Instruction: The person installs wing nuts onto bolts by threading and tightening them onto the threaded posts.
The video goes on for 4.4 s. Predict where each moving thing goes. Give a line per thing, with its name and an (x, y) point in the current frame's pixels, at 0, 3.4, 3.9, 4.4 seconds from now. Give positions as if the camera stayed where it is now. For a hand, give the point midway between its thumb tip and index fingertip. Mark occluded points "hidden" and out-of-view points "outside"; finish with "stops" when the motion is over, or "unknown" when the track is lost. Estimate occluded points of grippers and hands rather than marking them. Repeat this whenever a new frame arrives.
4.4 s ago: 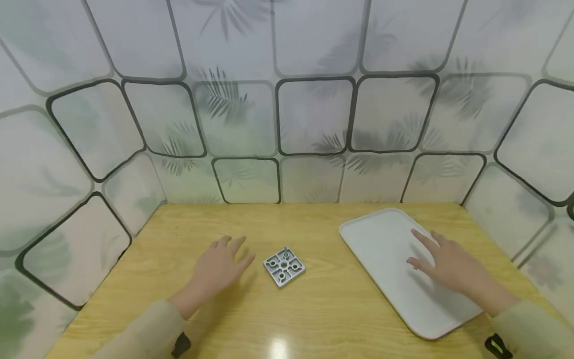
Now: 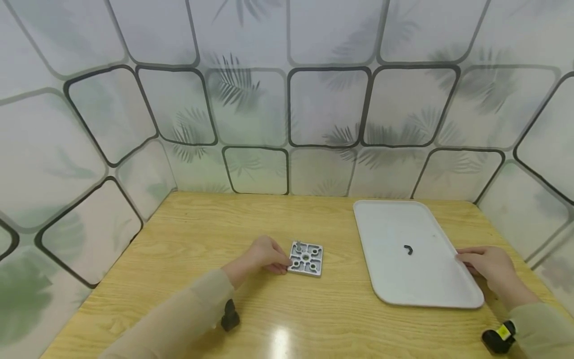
left hand: (290, 264) (300, 256) stops

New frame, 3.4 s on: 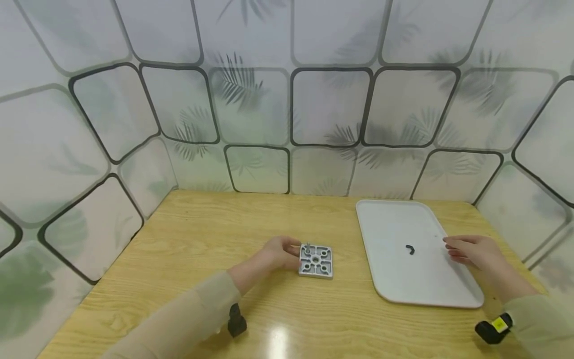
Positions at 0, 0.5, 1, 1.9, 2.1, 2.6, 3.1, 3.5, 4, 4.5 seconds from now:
black wing nut: (411, 249) (411, 249) (411, 249) (411, 250) (411, 250) (411, 246) (411, 244) (405, 240) (392, 237) (376, 233)

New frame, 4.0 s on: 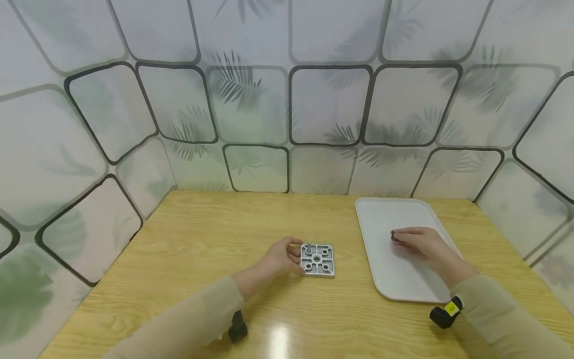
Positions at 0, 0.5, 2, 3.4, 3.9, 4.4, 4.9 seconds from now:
black wing nut: (393, 235) (376, 232) (325, 240) (308, 241) stops
right hand: (392, 236) (378, 231) (325, 239) (309, 239) stops

